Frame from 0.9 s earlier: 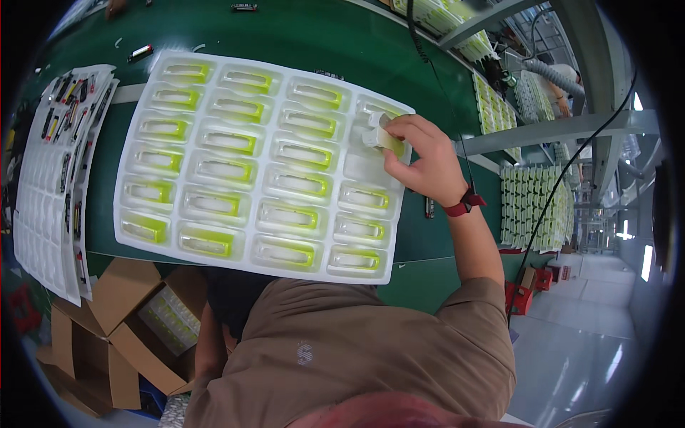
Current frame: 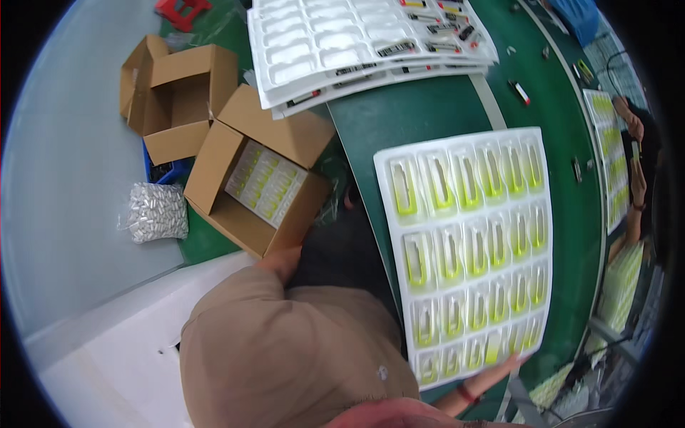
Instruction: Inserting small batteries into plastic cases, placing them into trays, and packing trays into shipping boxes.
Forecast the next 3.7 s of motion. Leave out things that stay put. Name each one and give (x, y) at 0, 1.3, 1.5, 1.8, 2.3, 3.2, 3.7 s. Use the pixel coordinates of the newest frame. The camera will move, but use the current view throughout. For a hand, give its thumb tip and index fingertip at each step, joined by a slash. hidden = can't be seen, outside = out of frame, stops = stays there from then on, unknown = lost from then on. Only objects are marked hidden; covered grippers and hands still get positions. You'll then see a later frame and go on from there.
white plastic tray of cases: (471, 257) (459, 264) (454, 268) (446, 248) (469, 290) stops
yellow-green translucent plastic case: hidden (505, 350) (505, 350) (505, 350) (505, 350) (547, 308) (555, 312)
small battery with red end: (541, 318) (541, 318) (541, 318) (540, 307) (550, 367) (556, 348) (554, 335)
left hand: (320, 215)/(323, 212) (454, 156)/(470, 136) (441, 158)/(459, 137) (454, 154)/(474, 132) (509, 337)/(520, 336) (541, 309)/(552, 304) (554, 309)/(558, 307)
right hand: (518, 353)/(526, 347) (509, 350)/(517, 332) (516, 352)/(524, 334) (534, 311)/(544, 302) (551, 364)/(563, 358) (546, 351)/(563, 328) (542, 337)/(562, 322)

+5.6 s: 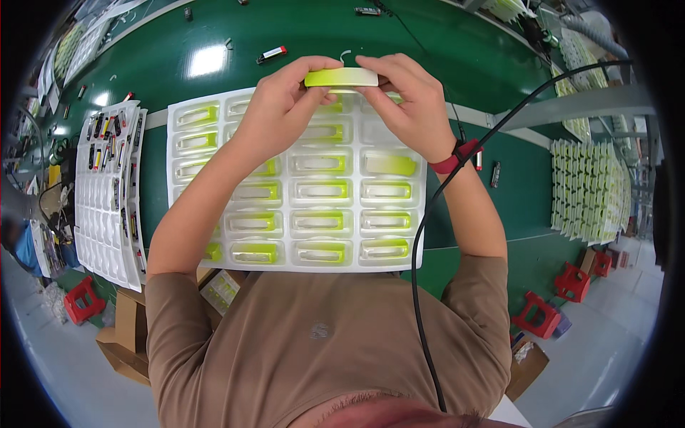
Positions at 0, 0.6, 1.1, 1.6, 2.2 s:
yellow-green translucent plastic case: (341, 78) (389, 129) stops
yellow-green translucent plastic case: hidden (393, 104) (376, 67) (332, 77) (353, 92)
small battery with red end: (368, 12) (368, 12) (384, 15) (423, 56) (351, 90)
left hand: (324, 88)/(338, 68) (381, 103)/(386, 97) (369, 74)/(370, 56) (334, 68)/(328, 56) (333, 73)/(361, 79)
right hand: (368, 84)/(365, 59) (408, 118)/(405, 110) (386, 18)/(385, 11) (420, 68)/(413, 56) (382, 102)/(379, 87)

